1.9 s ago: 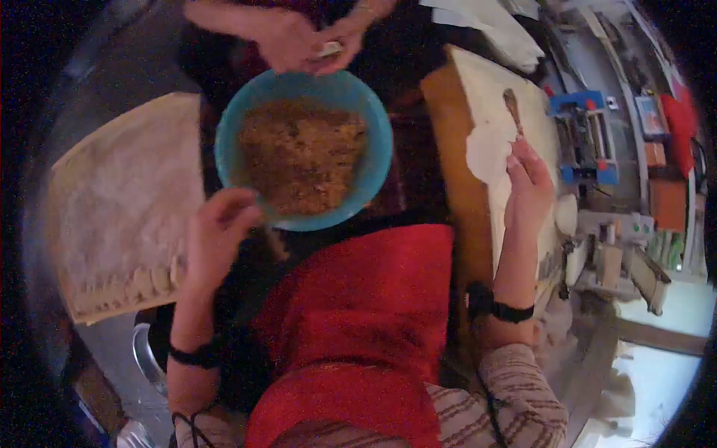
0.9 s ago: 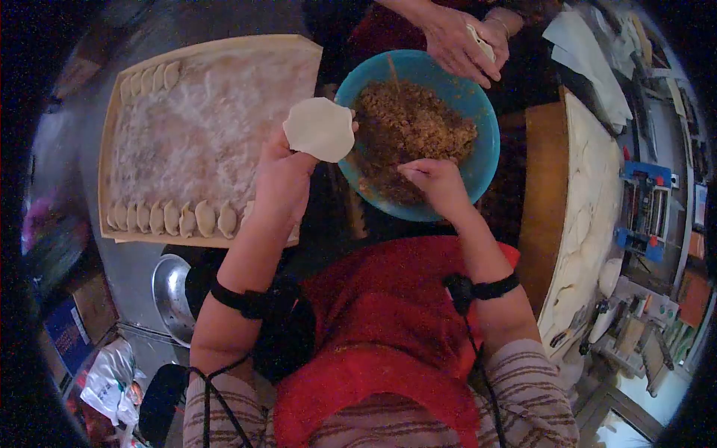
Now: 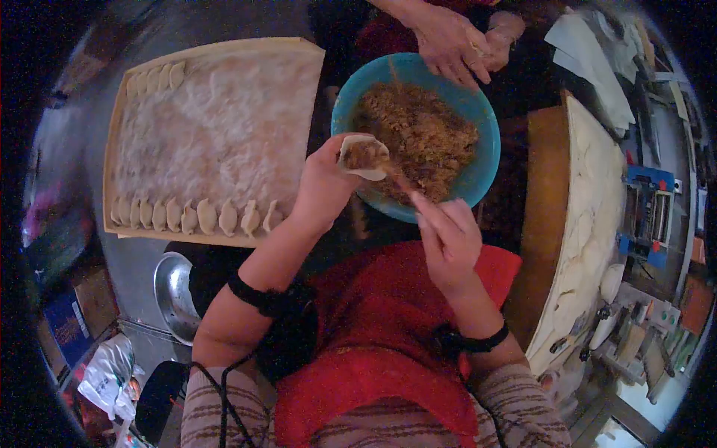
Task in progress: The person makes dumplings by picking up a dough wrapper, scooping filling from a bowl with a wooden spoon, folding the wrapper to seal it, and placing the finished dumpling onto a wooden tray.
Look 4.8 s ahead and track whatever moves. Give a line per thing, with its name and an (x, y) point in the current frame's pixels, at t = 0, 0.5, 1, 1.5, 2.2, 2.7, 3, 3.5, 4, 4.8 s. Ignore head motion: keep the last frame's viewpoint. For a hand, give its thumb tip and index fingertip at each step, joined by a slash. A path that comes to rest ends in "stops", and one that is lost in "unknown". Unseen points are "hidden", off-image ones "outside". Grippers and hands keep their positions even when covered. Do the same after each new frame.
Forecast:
wooden spoon: (401, 181) (419, 112) (401, 118) (366, 110) (364, 94) (460, 123) (493, 122) (629, 218) (602, 204) (430, 168)
round dough wrapper: (364, 157) (391, 181) (393, 191) (392, 197) (315, 165) (104, 197) (114, 193) hidden hidden (120, 192)
round dough wrapper: hidden hidden hidden hidden hidden hidden hidden hidden (582, 238) (395, 175)
left hand: (370, 175)/(367, 140) (395, 200)/(400, 161) (393, 184)/(399, 184) (385, 177)/(393, 185) (292, 136)/(335, 160) (108, 181)/(102, 174) (116, 193)/(112, 182) (109, 158)/(106, 148) (357, 157)/(363, 143) (392, 192)/(401, 161)
right hand: (424, 215)/(419, 195) (402, 189)/(410, 154) (395, 196)/(403, 162) (397, 188)/(384, 150) (415, 167)/(374, 133) (486, 161)/(464, 142) (516, 175)/(498, 151) (608, 233)/(618, 226) (587, 233)/(595, 219) (442, 190)/(439, 169)

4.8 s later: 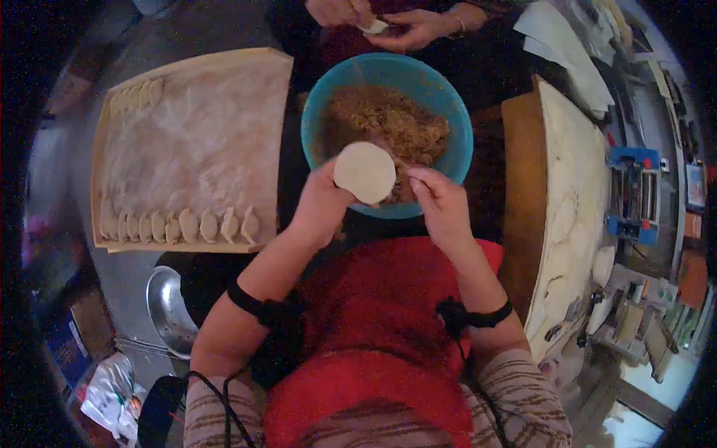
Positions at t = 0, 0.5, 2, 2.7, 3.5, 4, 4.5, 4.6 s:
wooden spoon: (399, 162) (353, 161) (399, 166) (408, 127) (363, 103) (300, 131) (408, 106) (444, 125)
round dough wrapper: (364, 172) (280, 127) (336, 152) (355, 165) (360, 185) (349, 211) (175, 160) (117, 177)
left hand: (362, 189)/(369, 158) (288, 148)/(283, 119) (344, 173)/(342, 136) (359, 187)/(363, 150) (359, 170)/(375, 180) (353, 191)/(365, 188) (157, 136)/(193, 138) (122, 161)/(134, 156)
right hand: (413, 184)/(409, 163) (371, 166)/(366, 161) (421, 206)/(416, 186) (421, 187)/(415, 160) (375, 184)/(361, 148) (356, 183)/(327, 179) (462, 162)/(415, 134) (476, 158)/(454, 144)

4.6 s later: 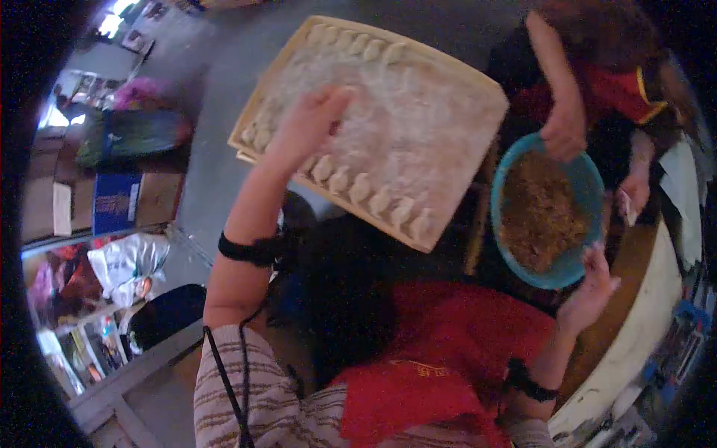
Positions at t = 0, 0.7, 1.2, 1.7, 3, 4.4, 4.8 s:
wooden spoon: (597, 230) (647, 277) (658, 328) (665, 324) (526, 234) (527, 232) (533, 223)
round dough wrapper: (343, 103) hidden hidden hidden (312, 121) stops
round dough wrapper: hidden hidden hidden (633, 351) (500, 170) (519, 200) (498, 172)
left hand: (348, 92)/(352, 95) (272, 122)/(270, 110) (417, 95)/(415, 82) (537, 239)/(542, 231) (500, 185)/(503, 156) (517, 219)/(521, 184) (491, 188)/(495, 160)
right hand: (607, 267)/(594, 247) (629, 301)/(638, 292) (637, 339)/(649, 335) (644, 345)/(655, 338) (548, 246)/(540, 239) (526, 265)/(530, 248) (544, 251)/(543, 241)

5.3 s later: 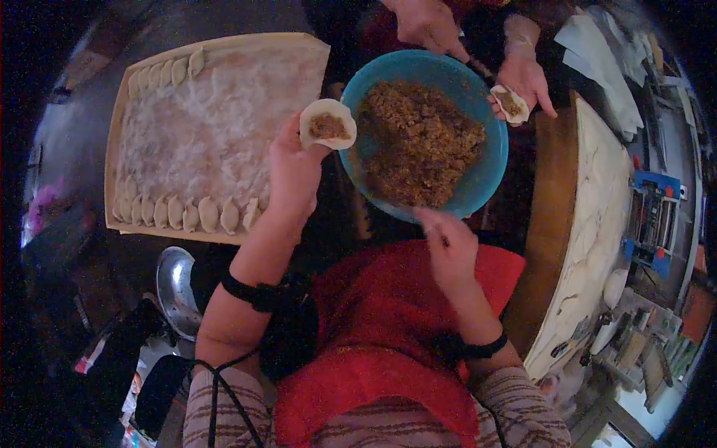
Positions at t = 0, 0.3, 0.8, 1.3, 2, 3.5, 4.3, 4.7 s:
wooden spoon: (398, 205) (400, 194) (405, 188) (412, 175) (395, 184) (437, 135) (435, 106) (397, 104)
round dough wrapper: (328, 125) (327, 125) (332, 126) (333, 127) (335, 127) (372, 149) (411, 191) (412, 206)
right hand: (428, 221)/(421, 210) (423, 207)/(418, 199) (432, 191)/(424, 184) (440, 183)/(431, 178) (420, 187)/(414, 182) (457, 200)/(455, 174) (416, 191)/(422, 159) (422, 188)/(407, 152)

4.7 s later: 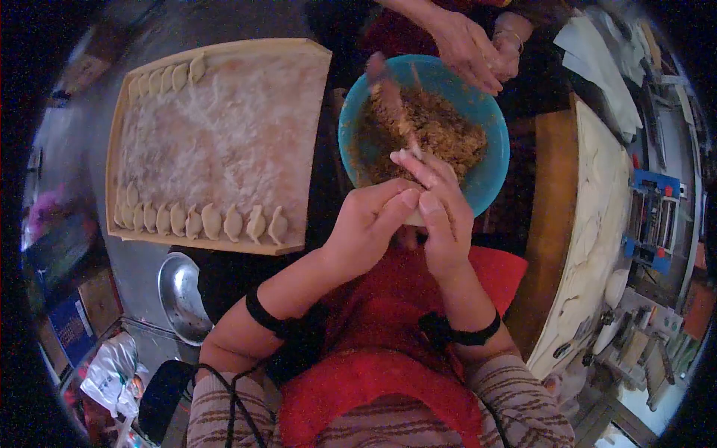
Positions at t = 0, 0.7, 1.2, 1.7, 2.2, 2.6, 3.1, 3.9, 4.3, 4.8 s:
wooden spoon: (398, 112) (445, 154) (472, 169) (636, 237) (613, 214) (613, 214) (614, 220) (557, 159) (396, 128) (390, 168)
round dough wrapper: (413, 213) (177, 149) (138, 193) hidden hidden hidden hidden hidden (142, 200) (142, 200)
round dough wrapper: hidden hidden hidden hidden hidden (583, 244) (592, 244) (530, 208) (333, 138) (313, 130)
left hand: (414, 191)/(423, 203) (183, 136)/(201, 136) (141, 194)/(135, 184) (144, 166)/(139, 155) (394, 171)/(397, 164) (397, 179)/(397, 175) (386, 184)/(386, 180) (428, 212)/(440, 200) (337, 153)/(348, 127) (321, 139)/(324, 111)
right hand: (423, 196)/(408, 160) (447, 192)/(439, 191) (491, 199)/(480, 204) (616, 252)/(622, 243) (589, 240)/(603, 227) (594, 237)/(605, 227) (601, 240)/(609, 233) (561, 220)/(564, 192) (429, 162)/(417, 137) (414, 174)/(408, 173)

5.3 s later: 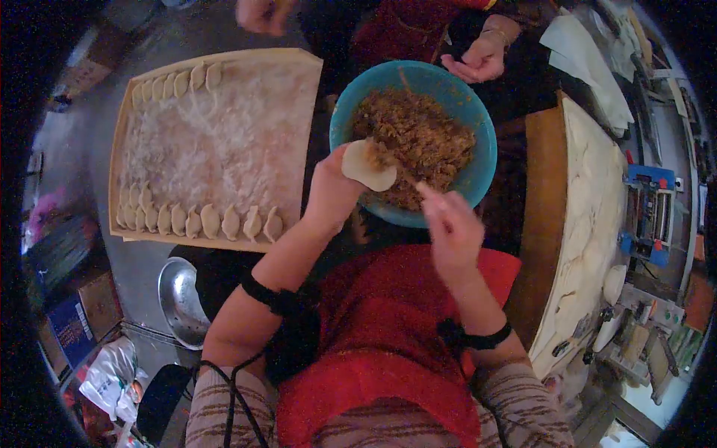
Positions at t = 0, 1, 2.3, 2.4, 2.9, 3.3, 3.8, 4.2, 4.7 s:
wooden spoon: (403, 174) (397, 187) (421, 121) (408, 119) (350, 133) (428, 140) (456, 167) (553, 171) (611, 217)
round dough wrapper: (369, 165) (355, 155) (403, 199) (405, 203) (390, 223) (324, 167) (156, 190) hidden hidden
left hand: (369, 175)/(365, 146) (358, 178)/(356, 139) (399, 185)/(410, 196) (401, 190)/(413, 199) (390, 193)/(410, 210) (287, 140)/(337, 172) (152, 196)/(145, 183) (149, 177)/(142, 177) (395, 169)/(383, 179)
right hand: (428, 206)/(424, 186) (431, 219)/(422, 202) (407, 203)/(410, 161) (410, 201)/(405, 160) (396, 201)/(372, 182) (437, 196)/(426, 174) (478, 190)/(466, 201) (562, 205)/(546, 200) (586, 237)/(600, 227)

